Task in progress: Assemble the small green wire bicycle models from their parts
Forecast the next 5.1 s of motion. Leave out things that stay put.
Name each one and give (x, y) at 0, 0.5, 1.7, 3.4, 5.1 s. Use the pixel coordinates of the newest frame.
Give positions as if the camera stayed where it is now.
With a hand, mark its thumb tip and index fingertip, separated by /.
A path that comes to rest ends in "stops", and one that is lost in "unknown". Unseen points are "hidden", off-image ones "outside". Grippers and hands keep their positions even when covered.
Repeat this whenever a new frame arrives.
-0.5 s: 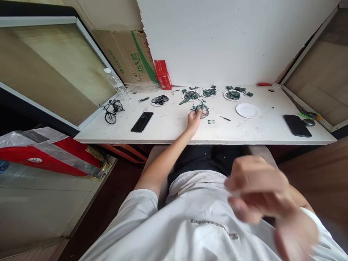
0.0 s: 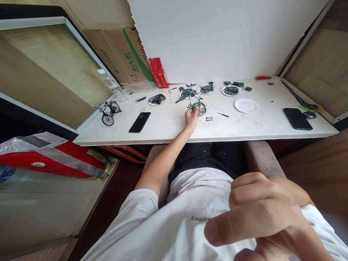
left hand: (198, 104)/(196, 113) (197, 103)/(195, 112) (190, 102)/(189, 110) unknown
right hand: outside/(203, 236) (227, 209)/(217, 188) (205, 127)/(200, 125) (206, 124)/(204, 125) (211, 116)/(212, 114)

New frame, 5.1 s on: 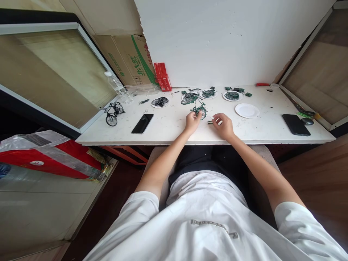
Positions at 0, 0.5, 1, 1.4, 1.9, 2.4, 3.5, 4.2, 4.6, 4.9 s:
green wire bicycle model: (196, 107) (203, 108) (205, 110) stops
left hand: (203, 110)/(198, 117) (209, 115)/(201, 122) stops
right hand: (212, 119)/(213, 118) (216, 120)/(218, 119) (216, 121)/(217, 120) (215, 122)/(215, 121) (212, 123)/(210, 123) stops

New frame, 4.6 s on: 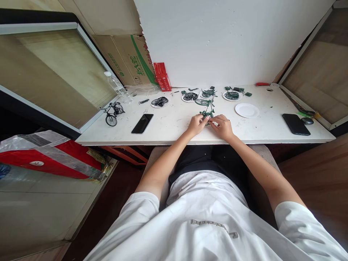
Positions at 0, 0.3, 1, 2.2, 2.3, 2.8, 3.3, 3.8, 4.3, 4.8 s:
left hand: (210, 117)/(202, 124) (209, 116)/(202, 124) (208, 116)/(207, 115) stops
right hand: (210, 122)/(207, 120) (210, 122)/(208, 121) (211, 121)/(210, 119) (211, 117)/(214, 118) (211, 117)/(214, 118) (211, 118)/(214, 119) (211, 118)/(214, 119) (212, 116)/(214, 119) (211, 118)/(215, 113) (213, 117)/(217, 113)

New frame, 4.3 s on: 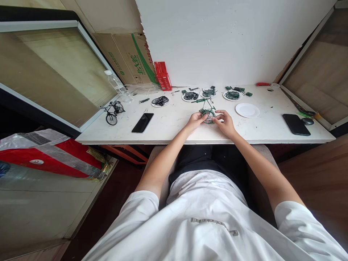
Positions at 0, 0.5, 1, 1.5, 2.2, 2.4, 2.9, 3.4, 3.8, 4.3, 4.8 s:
green wire bicycle model: (206, 109) (205, 110) (205, 110) (205, 110) (193, 106) (187, 106) stops
left hand: (208, 115)/(209, 114) (209, 115)/(209, 115) (209, 114)/(209, 115) (208, 115)/(209, 114) (200, 107)/(198, 111) (193, 105)/(192, 112) (190, 104)/(189, 113) stops
right hand: (212, 118)/(216, 113) (213, 117)/(217, 112) (214, 116)/(218, 113) (214, 116)/(218, 113) (216, 115)/(217, 115) (216, 117)/(216, 117) (213, 120)/(213, 120) (214, 121)/(212, 121) (209, 125)/(206, 120) (196, 120)/(197, 114) (199, 120)/(200, 119)

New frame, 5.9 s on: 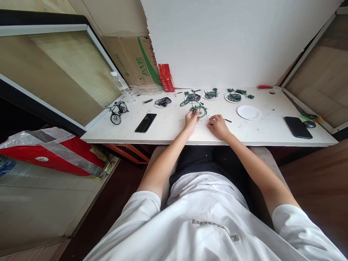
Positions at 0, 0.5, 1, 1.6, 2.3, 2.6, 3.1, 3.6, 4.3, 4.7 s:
green wire bicycle model: (194, 106) (203, 109) (208, 111) stops
left hand: (200, 108)/(199, 113) (209, 116)/(203, 118) (212, 118)/(205, 122) stops
right hand: (208, 125)/(207, 126) (215, 118)/(211, 119) (213, 117)/(211, 119) (211, 119)/(213, 121) stops

